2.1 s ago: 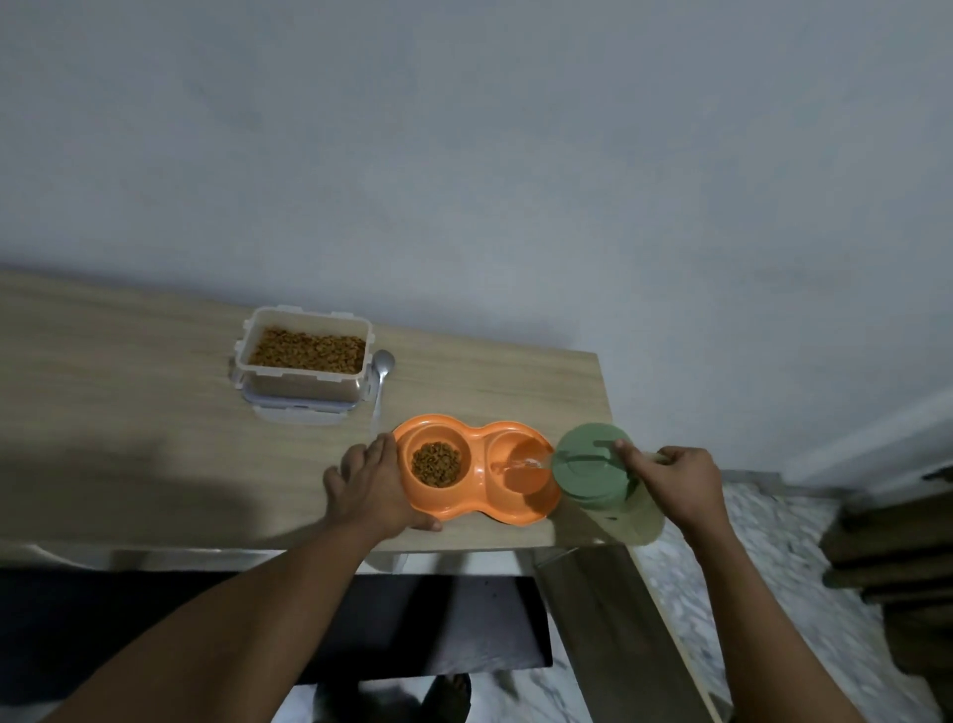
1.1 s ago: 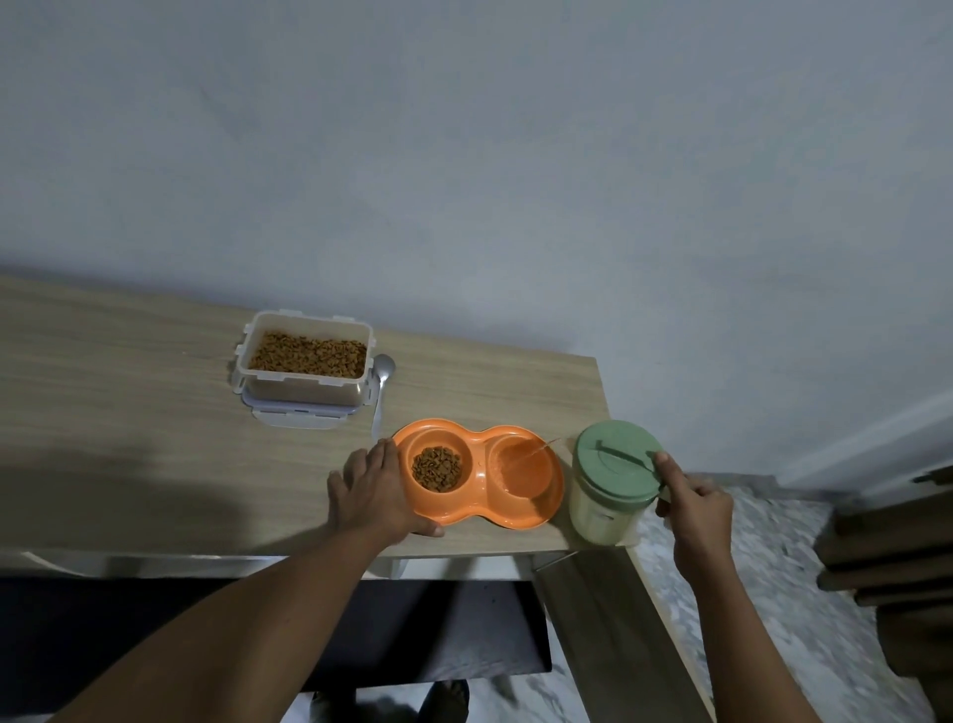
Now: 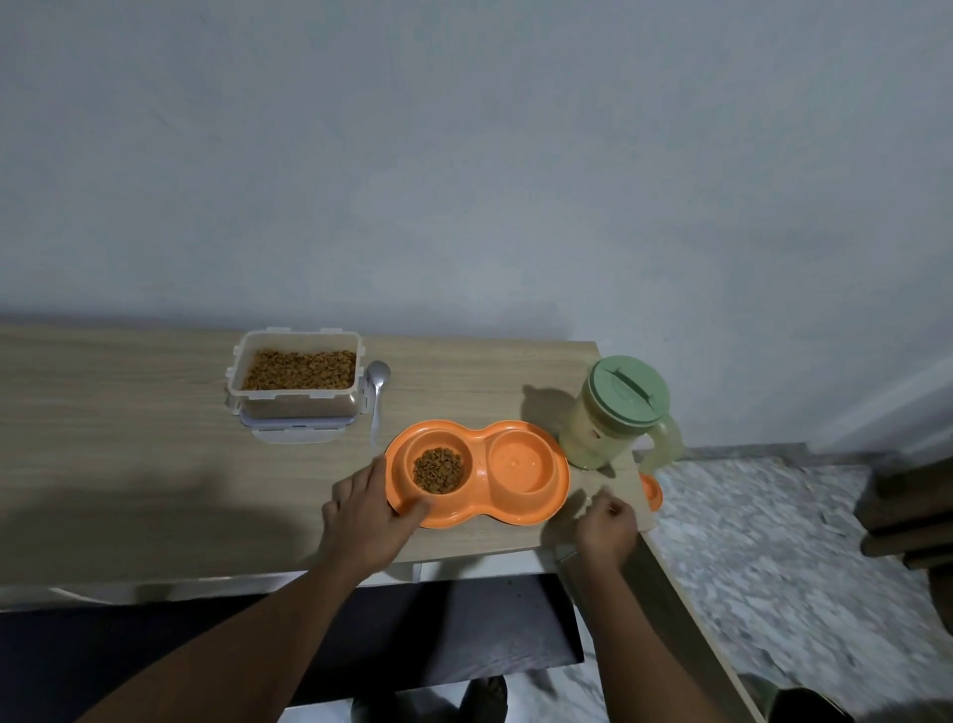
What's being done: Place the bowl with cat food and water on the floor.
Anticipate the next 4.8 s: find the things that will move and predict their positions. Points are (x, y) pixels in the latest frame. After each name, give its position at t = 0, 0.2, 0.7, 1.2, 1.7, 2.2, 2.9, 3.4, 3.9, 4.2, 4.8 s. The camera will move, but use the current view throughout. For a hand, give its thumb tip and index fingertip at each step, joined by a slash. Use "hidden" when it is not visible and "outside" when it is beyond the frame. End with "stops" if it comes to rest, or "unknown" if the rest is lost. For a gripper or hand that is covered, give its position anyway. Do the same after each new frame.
orange double pet bowl: (478, 474) (476, 474) (480, 502) (666, 632) (922, 701) (898, 573) (745, 458) (653, 468) (595, 493) (578, 503) (566, 479)
left hand: (434, 501)/(395, 460) (388, 479)/(388, 468) (394, 502)/(392, 493) (554, 625)/(549, 604) (787, 678)/(810, 673) (796, 566)/(780, 545) (684, 483)/(672, 474) (624, 483)/(609, 485) (562, 518)/(559, 507) (548, 522)/(547, 516) (539, 501)/(527, 504)
right hand: (608, 485)/(595, 497) (562, 500)/(557, 502) (570, 528)/(565, 523) (777, 680)/(770, 665) outside outside (787, 472)/(788, 465) (679, 485)/(679, 481) (618, 507)/(618, 507) (602, 514)/(600, 515) (586, 496)/(585, 496)

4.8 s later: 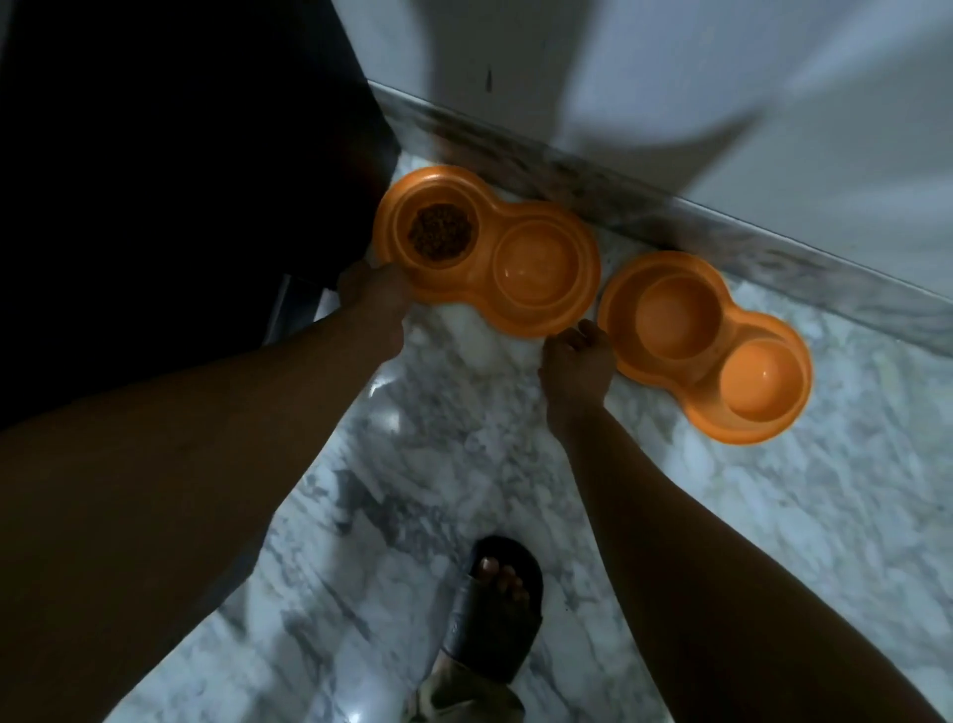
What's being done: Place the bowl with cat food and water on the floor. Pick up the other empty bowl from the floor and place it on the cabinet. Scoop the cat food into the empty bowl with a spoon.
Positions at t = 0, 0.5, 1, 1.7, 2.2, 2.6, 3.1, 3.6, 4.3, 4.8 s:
orange double pet bowl: (485, 252) (518, 284) (518, 284) (518, 284) (518, 284) (518, 284) (518, 284) hidden hidden hidden
orange double pet bowl: (704, 346) (704, 346) (699, 361) outside hidden hidden hidden hidden hidden hidden
left hand: (399, 280)/(383, 270) (614, 361)/(580, 393) (669, 348)/(627, 361) unknown
right hand: (553, 330)/(570, 324) (713, 426)/(690, 434) (757, 438)/(763, 451) unknown

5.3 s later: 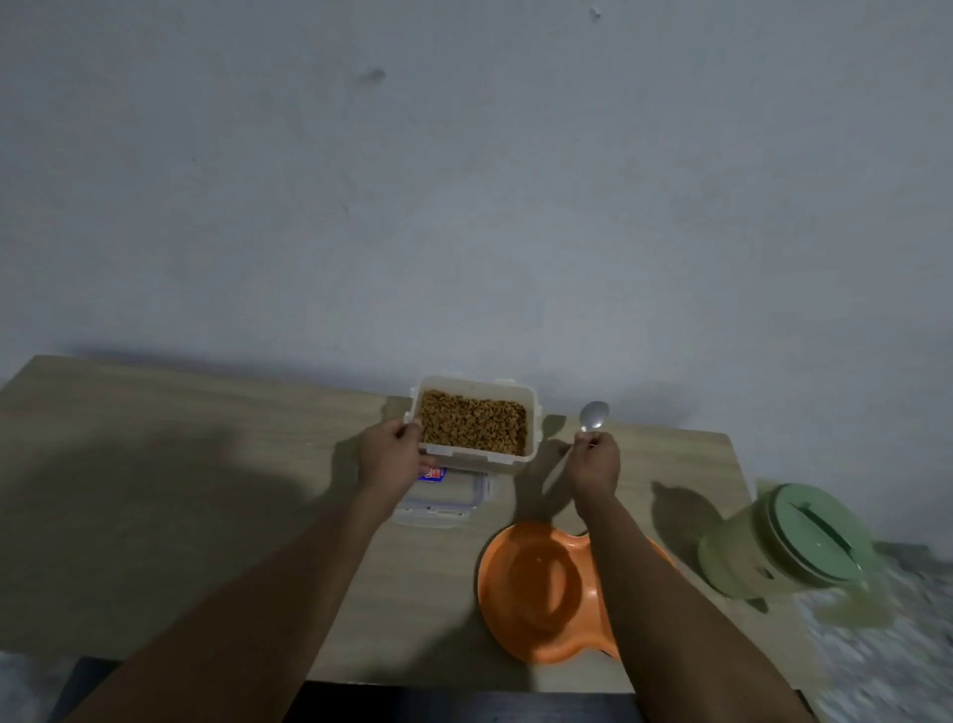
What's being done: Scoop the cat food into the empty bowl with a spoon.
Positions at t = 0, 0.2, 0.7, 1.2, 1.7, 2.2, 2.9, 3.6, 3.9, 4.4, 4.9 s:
clear cat food container: (474, 425) (534, 435) (565, 459) stops
metal spoon: (581, 437) (642, 419) (590, 449) (578, 466) (580, 476) (597, 468) (586, 539) (571, 474) (569, 488) (584, 475) (590, 501)
left hand: (412, 425)/(420, 430) (477, 430)/(482, 430) (519, 467)/(526, 469) (513, 468)/(519, 466) (514, 467)/(514, 465) (517, 471)/(512, 464) (519, 471)/(509, 461) (515, 472)/(515, 466) (516, 473)/(510, 463) (512, 473)/(517, 472) (515, 471)/(526, 473)
right hand: (582, 434)/(572, 445) (644, 426)/(639, 430) (617, 467)/(605, 460) (612, 475)/(588, 469) (607, 472)/(592, 476) (629, 466)/(621, 468) (628, 561)/(611, 550) (610, 490)/(602, 484) (593, 485)/(583, 492) (617, 480)/(604, 485) (627, 506)/(621, 507)

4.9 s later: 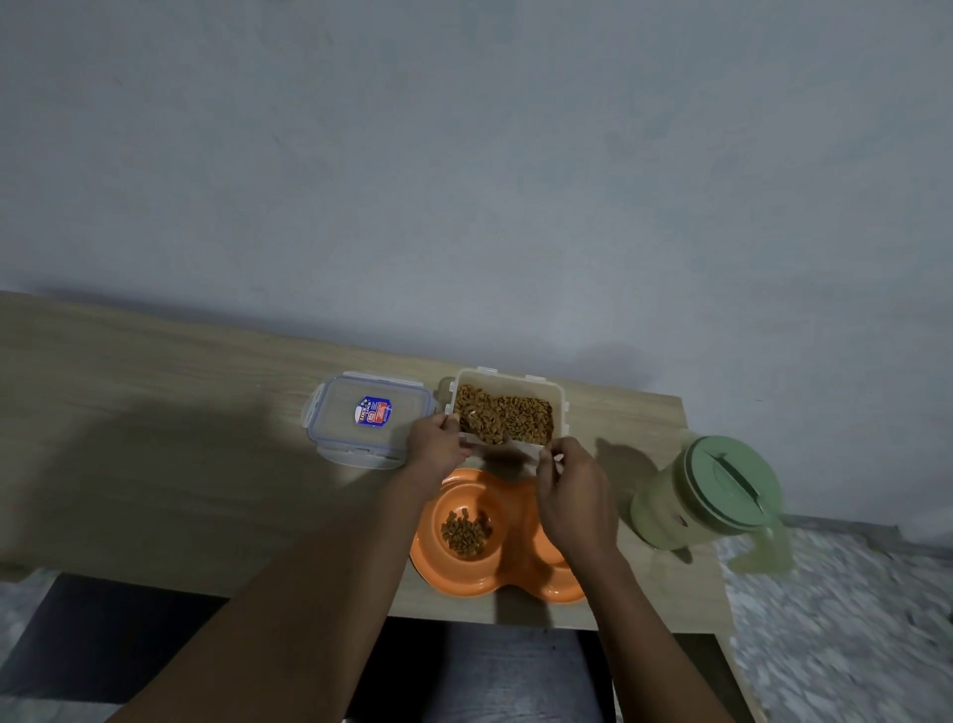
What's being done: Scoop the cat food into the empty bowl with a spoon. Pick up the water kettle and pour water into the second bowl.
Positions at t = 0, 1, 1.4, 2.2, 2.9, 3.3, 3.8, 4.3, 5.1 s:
metal spoon: (518, 447) (527, 422) (506, 433) (524, 454) (514, 505) (600, 429) (570, 421) (575, 423) (577, 434)
left hand: (453, 418)/(464, 421) (454, 419)/(455, 415) (454, 420)/(449, 413) (454, 421)/(453, 415) (456, 420)/(450, 413) (457, 421)/(450, 414) (457, 419)/(454, 416) (457, 420)/(451, 416) (477, 610)/(431, 513)
right hand: (546, 450)/(542, 452) (557, 443)/(550, 435) (524, 441)/(515, 434) (548, 464)/(544, 461) (546, 544)/(534, 532) (592, 470)/(598, 456) (562, 468)/(575, 443) (585, 468)/(582, 456) (816, 543)/(780, 544)

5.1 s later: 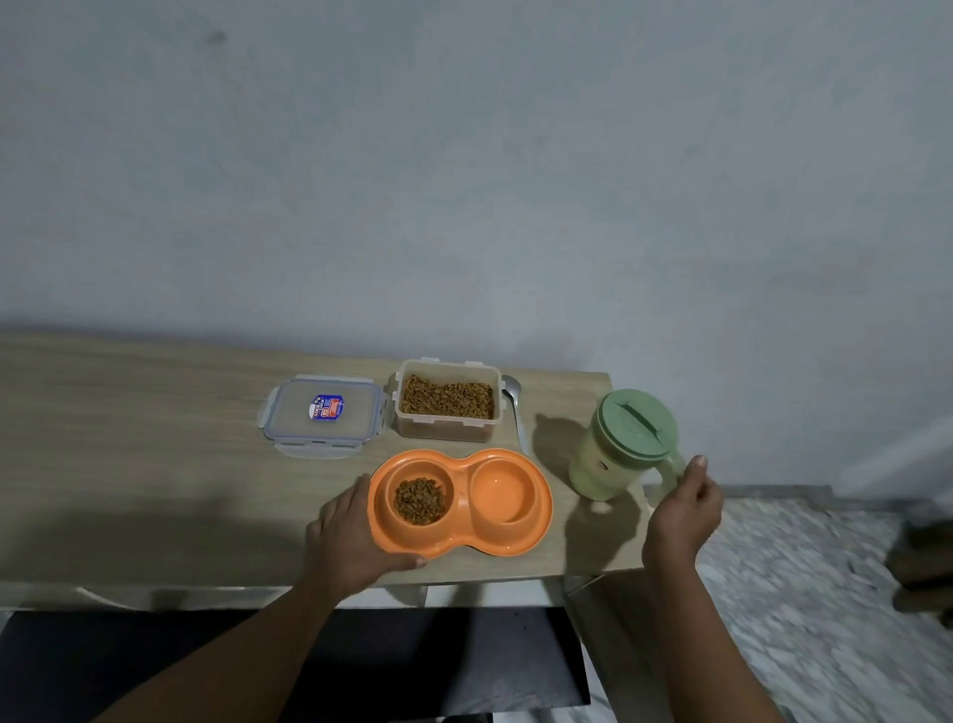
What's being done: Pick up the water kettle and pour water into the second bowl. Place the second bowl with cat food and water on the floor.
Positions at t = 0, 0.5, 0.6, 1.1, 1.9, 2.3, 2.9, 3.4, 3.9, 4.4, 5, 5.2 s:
green lidded water pitcher: (624, 444) (623, 459) (622, 470) (610, 502) (590, 501) (606, 495) (618, 482) (614, 451) stops
orange double pet bowl: (460, 504) (459, 503) (459, 503) (459, 503) (459, 503) (459, 503) (459, 503) (459, 503) (459, 503) (452, 510) (530, 590) (610, 661)
left hand: (429, 560)/(384, 487) (425, 570)/(389, 489) (425, 569)/(389, 486) (424, 565)/(384, 483) (422, 563)/(377, 481) (422, 564)/(378, 480) (424, 563)/(383, 481) (424, 566)/(388, 489) (417, 553)/(366, 493) (362, 515)/(367, 518) (433, 577)/(441, 565) (496, 643)/(499, 626)
right hand: (700, 460)/(680, 471) (674, 444)/(662, 485) (673, 455)/(665, 491) (649, 469)/(656, 507) (608, 451)/(632, 495) (636, 454)/(656, 503) (676, 461)/(663, 485) (666, 438)/(653, 470) (599, 525)/(588, 532) (536, 534)/(545, 531) (623, 646)/(633, 647) outside

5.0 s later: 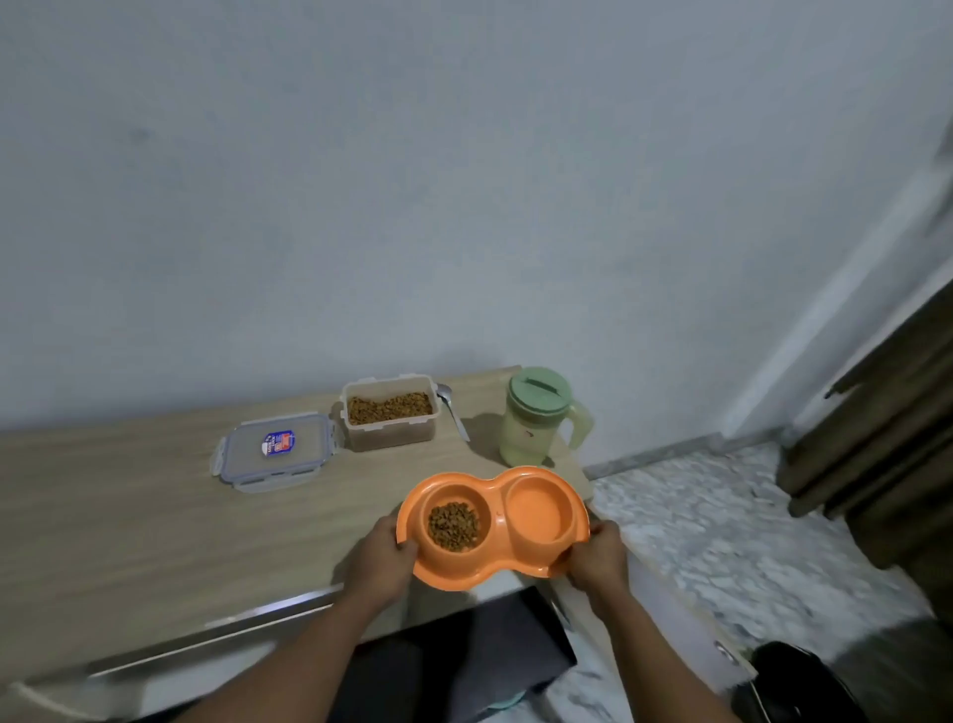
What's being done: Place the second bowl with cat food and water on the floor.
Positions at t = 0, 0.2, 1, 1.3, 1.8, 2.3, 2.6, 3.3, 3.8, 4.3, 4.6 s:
orange double pet bowl: (493, 526) (564, 553) (812, 546) (798, 476) (751, 428) (672, 440) (636, 467) (596, 521) (585, 505) (582, 494) (582, 494)
left hand: (411, 540)/(416, 528) (475, 567)/(475, 556) (728, 541)/(724, 537) (731, 480)/(725, 475) (708, 444)/(710, 434) (643, 456)/(644, 449) (611, 483)/(607, 475) (579, 537)/(574, 536) (570, 520)/(553, 527) (574, 508)/(565, 509) (592, 483)/(579, 483)
right hand: (571, 541)/(579, 543) (661, 585)/(667, 569) (930, 607)/(927, 582) (894, 509)/(888, 494) (820, 444)/(816, 433) (714, 444)/(713, 434) (671, 470)/(672, 463) (625, 523)/(626, 515) (615, 509)/(615, 503) (614, 498)/(614, 496) (628, 475)/(625, 470)

